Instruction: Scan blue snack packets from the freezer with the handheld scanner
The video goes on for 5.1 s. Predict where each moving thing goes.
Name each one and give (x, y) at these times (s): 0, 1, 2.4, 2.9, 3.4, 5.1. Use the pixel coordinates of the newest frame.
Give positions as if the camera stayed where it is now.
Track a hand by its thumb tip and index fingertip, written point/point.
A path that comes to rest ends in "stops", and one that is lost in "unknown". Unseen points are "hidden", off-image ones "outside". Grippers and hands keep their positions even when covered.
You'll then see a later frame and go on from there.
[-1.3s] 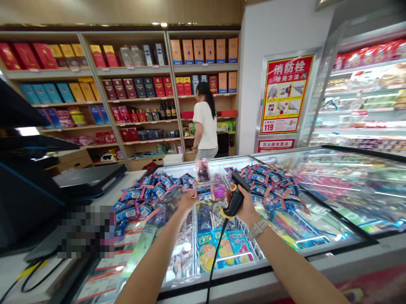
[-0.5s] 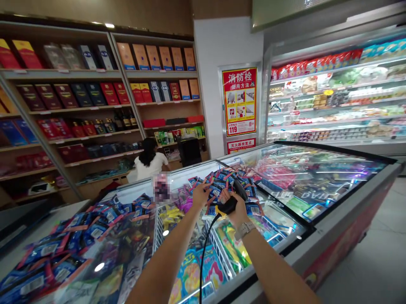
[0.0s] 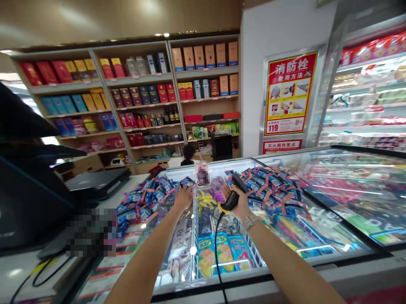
black and yellow handheld barcode scanner: (233, 196) (203, 215) (205, 218) (212, 208) (260, 204) (208, 210)
left hand: (191, 194)/(193, 187) (188, 201)/(184, 199) unknown
right hand: (231, 188)/(233, 188) (197, 206)/(199, 205) (195, 211)/(198, 214) (208, 197)/(209, 201) (262, 192)/(258, 193) (205, 198)/(204, 197)

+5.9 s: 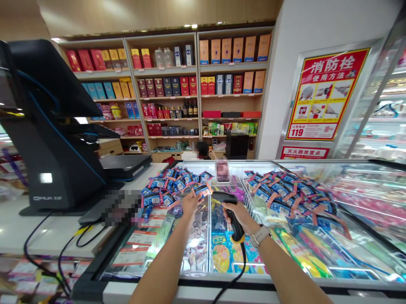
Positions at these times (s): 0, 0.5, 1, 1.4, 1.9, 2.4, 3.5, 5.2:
black and yellow handheld barcode scanner: (232, 214) (254, 200) (277, 201) (275, 201) (231, 200) (206, 204) (235, 201) (285, 197)
blue snack packet: (201, 191) (220, 194) (254, 178) (253, 182) hidden hidden hidden hidden
blue snack packet: hidden hidden hidden hidden hidden (172, 189) (214, 187) hidden
left hand: (205, 192)/(200, 197) (221, 197)/(218, 194) (251, 186)/(253, 180) (248, 185)/(253, 180) (172, 179)/(167, 172) (174, 195)/(168, 186) (216, 191)/(211, 190) unknown
right hand: (221, 204)/(225, 212) (259, 188)/(254, 190) (282, 193)/(275, 194) (279, 193)/(276, 195) (231, 190)/(231, 192) (204, 193)/(204, 197) (228, 192)/(230, 196) (290, 188)/(285, 187)

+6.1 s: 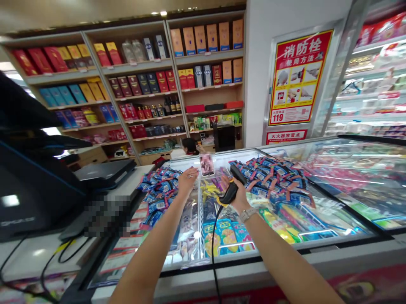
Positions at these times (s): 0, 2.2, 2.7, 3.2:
black and yellow handheld barcode scanner: (232, 188) (231, 190) (278, 188) (279, 190)
blue snack packet: hidden (206, 185) (231, 180) (255, 175)
left hand: (197, 173)/(198, 170) (204, 183)/(203, 183) unknown
right hand: (232, 178)/(232, 179) (227, 179)/(227, 184) (280, 179)/(277, 179) (280, 179)/(277, 180)

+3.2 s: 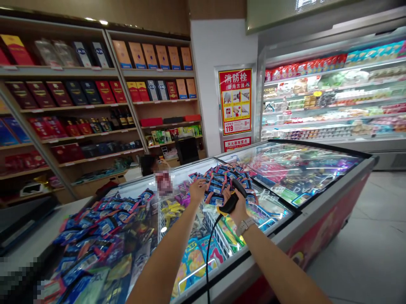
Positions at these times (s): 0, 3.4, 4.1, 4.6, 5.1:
black and yellow handheld barcode scanner: (233, 198) (214, 197) (182, 217) (111, 286) (153, 237)
blue snack packet: hidden hidden hidden (74, 303) (129, 238)
left hand: (206, 184)/(207, 181) (198, 185)/(199, 182) (131, 218)/(134, 212) outside (132, 231)/(130, 227)
right hand: (232, 188)/(231, 189) (213, 189)/(210, 191) (177, 208)/(177, 207) (98, 277)/(97, 281) (145, 228)/(149, 229)

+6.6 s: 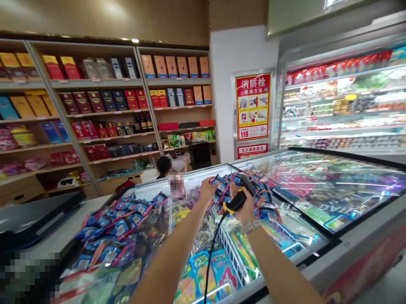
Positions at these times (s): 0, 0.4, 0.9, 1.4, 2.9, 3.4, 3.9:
black and yellow handheld barcode scanner: (239, 198) (240, 197) (236, 200) (151, 250) (173, 235) (181, 228) (235, 195)
blue snack packet: hidden hidden hidden (113, 259) (150, 228) (153, 228) hidden
left hand: (219, 183)/(216, 178) (223, 181)/(224, 179) (189, 190)/(187, 183) (112, 259)/(110, 256) (143, 224)/(144, 237) (148, 223)/(146, 234) unknown
right hand: (241, 186)/(239, 184) (241, 187)/(239, 190) (237, 191)/(234, 189) (143, 238)/(145, 239) (165, 242)/(172, 249) (177, 216)/(177, 219) (238, 186)/(233, 184)

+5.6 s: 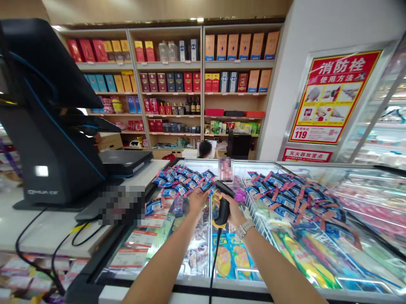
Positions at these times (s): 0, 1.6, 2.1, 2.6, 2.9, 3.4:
black and yellow handheld barcode scanner: (224, 203) (229, 205) (232, 208) (302, 201) (303, 204) (297, 199)
blue snack packet: (206, 186) hidden (205, 192) (254, 187) (281, 183) hidden
right hand: (221, 194)/(219, 193) (222, 207)/(228, 219) (223, 202)/(226, 209) (304, 191)/(304, 192) (305, 193)/(303, 195) (298, 189)/(296, 191)

